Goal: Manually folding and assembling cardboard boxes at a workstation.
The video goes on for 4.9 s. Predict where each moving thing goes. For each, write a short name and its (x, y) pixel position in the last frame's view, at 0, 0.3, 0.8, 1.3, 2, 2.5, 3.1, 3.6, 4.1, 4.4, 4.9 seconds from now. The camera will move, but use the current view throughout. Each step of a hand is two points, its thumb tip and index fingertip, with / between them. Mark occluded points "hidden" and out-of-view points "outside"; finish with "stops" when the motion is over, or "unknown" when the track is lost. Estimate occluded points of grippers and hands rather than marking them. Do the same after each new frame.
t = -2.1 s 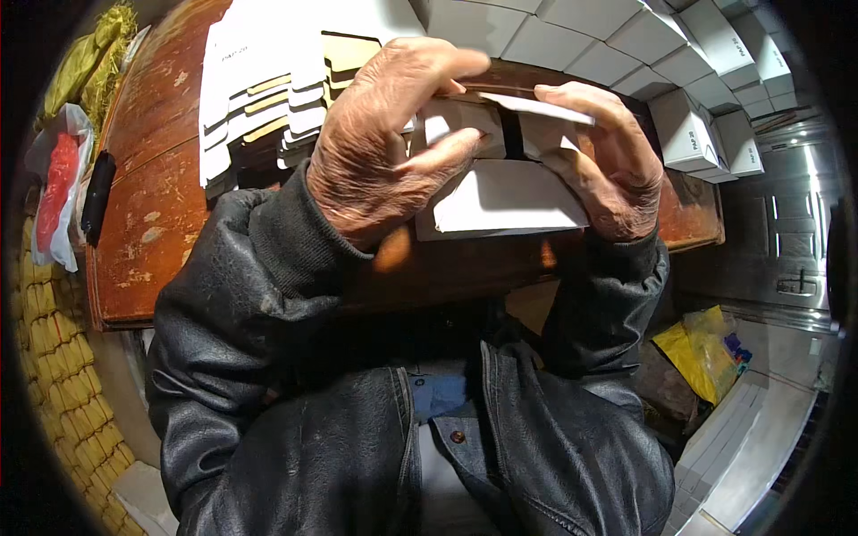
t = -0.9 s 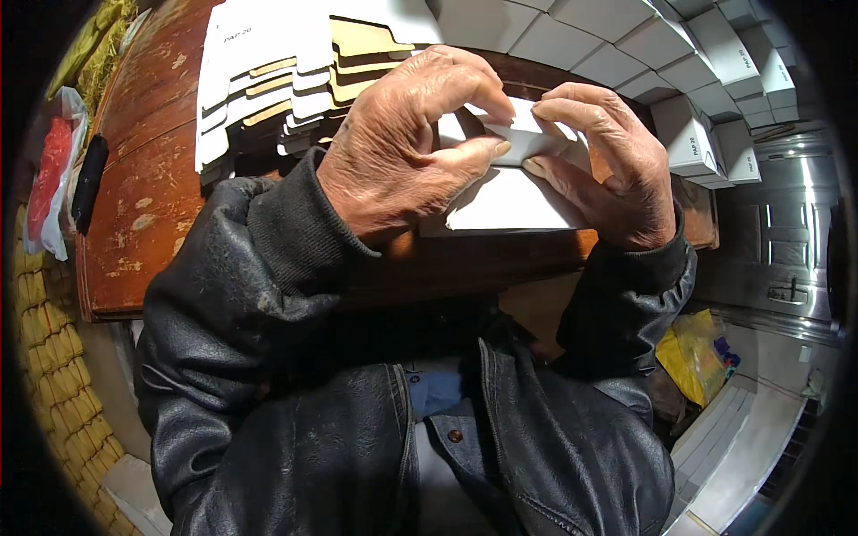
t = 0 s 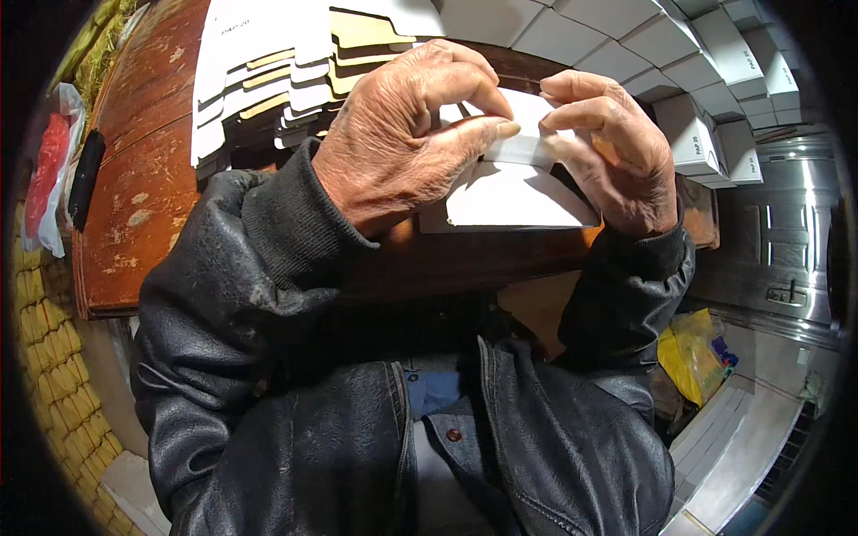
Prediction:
left hand: (498, 143)/(504, 124) (493, 117)/(508, 85) (481, 112)/(507, 76) (507, 113)/(495, 63) (492, 126)/(512, 89) (497, 133)/(500, 85) (512, 133)/(506, 91) (512, 136)/(507, 94) (502, 147)/(506, 97) (509, 136)/(508, 94) (505, 129)/(496, 95)
right hand: (546, 153)/(555, 117) (561, 133)/(558, 97) (555, 135)/(544, 95) (630, 115)/(581, 91) (549, 142)/(538, 103) (562, 126)/(543, 101) (592, 213)/(581, 173) (554, 262)/(560, 185) (538, 229)/(571, 194) (516, 212)/(580, 191) (536, 207)/(558, 182)

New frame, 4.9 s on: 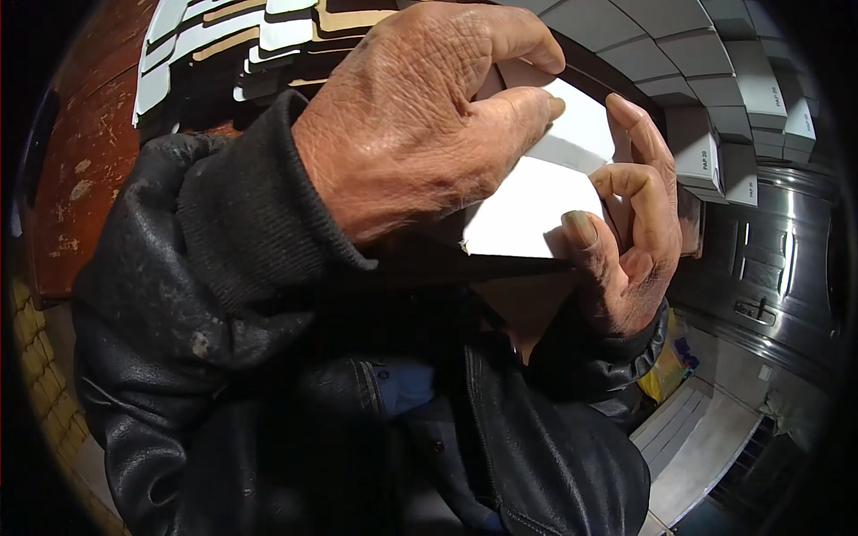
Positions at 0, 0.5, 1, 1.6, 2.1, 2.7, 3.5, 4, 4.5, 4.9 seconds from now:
white cardboard box: (550, 167) (570, 175) (558, 167) (551, 201) (708, 213) (770, 94) (766, 84) (757, 66) stops
left hand: (566, 113)/(553, 66) (545, 91)/(552, 82) (507, 88)/(543, 72) (491, 105)/(548, 76) (525, 88)/(532, 18) (514, 110)/(526, 57) (520, 136)/(532, 78) (521, 141)/(530, 85) (551, 73)/(563, 29) unknown
right hand: (570, 213)/(588, 182) (677, 247)/(654, 130) (617, 235)/(579, 149) (542, 295)/(611, 200) (660, 291)/(726, 220) (765, 98)/(782, 118) (757, 95)/(780, 123) (750, 91)/(774, 105) (707, 75)/(715, 57) outside

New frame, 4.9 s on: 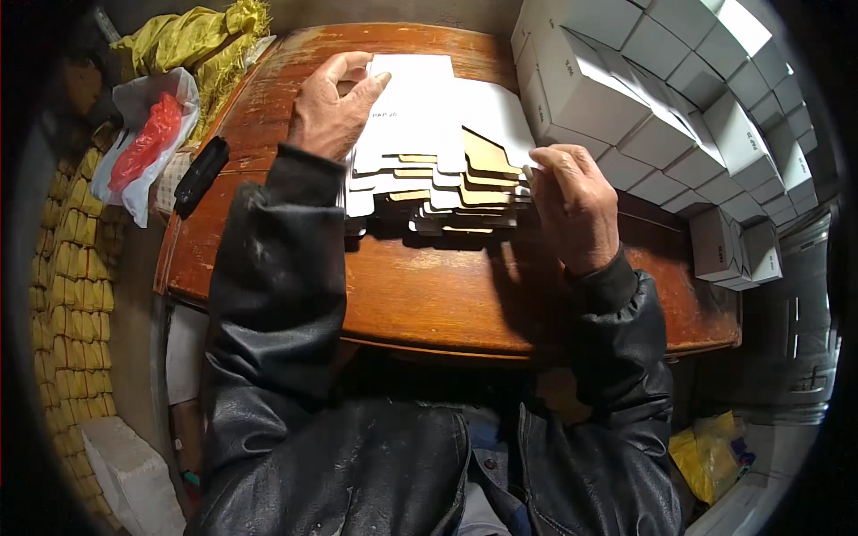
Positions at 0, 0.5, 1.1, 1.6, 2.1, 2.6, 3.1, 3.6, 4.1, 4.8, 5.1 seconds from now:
white cardboard box: (436, 114) (441, 110) (443, 111) (437, 95) (427, 71) (479, 70) (483, 81) (495, 151) (512, 172) (500, 212) (503, 223)
left hand: (385, 77)/(370, 60) (402, 118)/(371, 92) (412, 108)/(380, 90) (385, 90)/(358, 64) (329, 64)/(329, 39) (384, 68)/(376, 42) (458, 174)/(386, 30) (424, 204)/(454, 157) (451, 159)/(464, 84) (488, 189)/(493, 162) (483, 179)/(501, 156)
right hand: (538, 171)/(540, 157) (509, 159)/(515, 150) (518, 160)/(524, 161) (528, 158)/(532, 157) (547, 132)/(565, 105) (563, 133)/(601, 80) (513, 155)/(558, 90) (638, 140)/(598, 93) (608, 165)/(607, 137) (578, 215)/(576, 166) (581, 224)/(575, 184)

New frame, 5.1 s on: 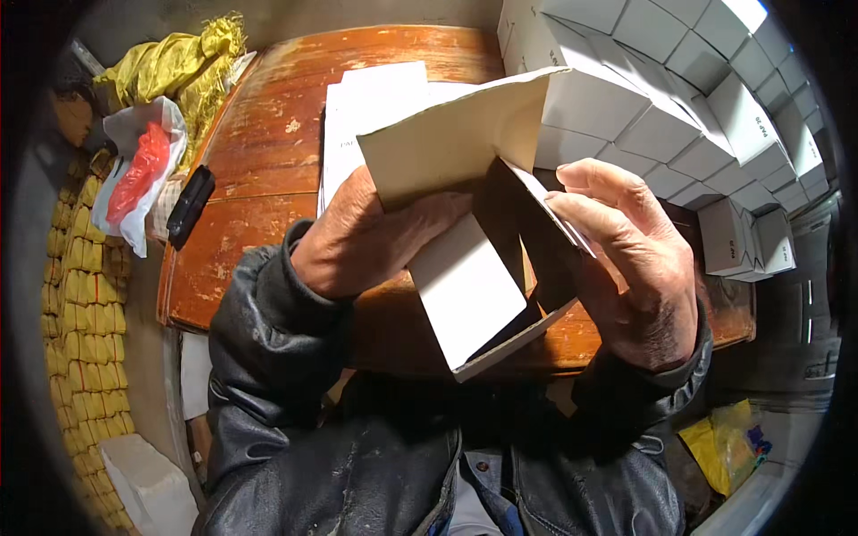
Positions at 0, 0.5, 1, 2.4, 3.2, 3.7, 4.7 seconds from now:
white cardboard box: (485, 248) (493, 257) (493, 266) (484, 277) (496, 285) (498, 289) (507, 200)
left hand: (460, 201)/(478, 174) (461, 204)/(486, 164) (464, 186)/(475, 140) (455, 215)/(467, 209) (503, 279)/(493, 166) (474, 265)/(486, 153) (383, 160)/(411, 140)
right hand: (572, 245)/(562, 203) (545, 223)/(591, 106) (560, 175)/(560, 142) (535, 212)/(537, 202) (547, 205)/(540, 197) (589, 202)/(559, 174) (628, 222)/(616, 138)

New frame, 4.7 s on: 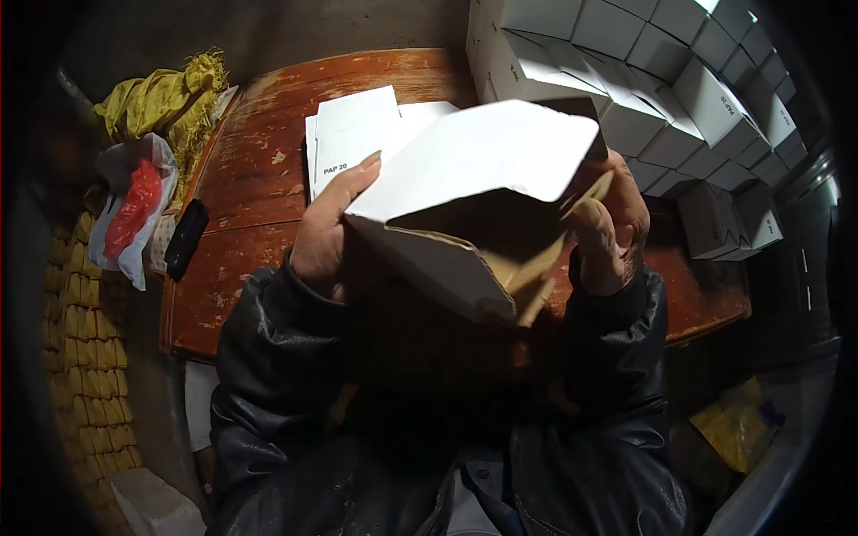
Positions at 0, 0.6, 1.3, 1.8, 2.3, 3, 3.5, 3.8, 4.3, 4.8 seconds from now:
white cardboard box: (476, 208) (473, 230) (493, 222) (487, 215) (474, 214) (479, 218) (477, 230) (468, 224) (464, 230) (468, 246)
left hand: (362, 183)/(387, 162) (396, 162)/(418, 165) (488, 299)/(417, 130) (451, 240)/(395, 120) (427, 223)/(400, 122) (436, 224)/(406, 129) (477, 216)/(462, 166) (441, 169)/(442, 148) (466, 178)/(463, 165) (463, 206)/(481, 178)
right hand: (586, 213)/(572, 138) (567, 169)/(560, 165) (549, 205)/(564, 171) (569, 209)/(552, 175) (544, 203)/(528, 173) (518, 206)/(560, 129) (526, 191)/(525, 152) (529, 189)/(515, 167) (509, 211)/(502, 199) (504, 219)/(527, 133)

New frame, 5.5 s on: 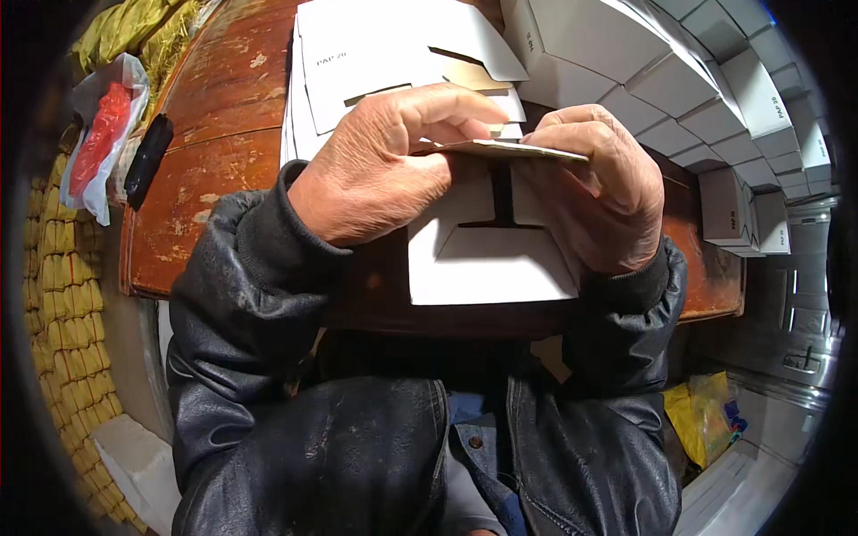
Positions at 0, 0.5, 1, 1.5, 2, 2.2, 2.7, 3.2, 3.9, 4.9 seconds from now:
white cardboard box: (496, 221) (490, 223) (485, 219) (483, 229) (488, 231) (486, 240) (501, 222) (461, 122) (480, 184) (761, 97)
left hand: (475, 164)/(497, 127) (409, 173)/(511, 123) (444, 212)/(483, 119) (426, 362)/(487, 127) (433, 354)/(493, 136) (430, 363)/(496, 152) (441, 281)/(444, 102) (331, 59)/(400, 59) (357, 215)/(391, 65) (396, 191)/(391, 61)
right hand: (527, 169)/(530, 141) (609, 171)/(533, 142) (540, 207)/(519, 172) (524, 225)/(518, 201) (530, 219)/(536, 195) (522, 226)/(529, 200) (719, 218)/(625, 103) (728, 219)/(612, 95) (531, 267)/(555, 111) (753, 109)/(800, 135)

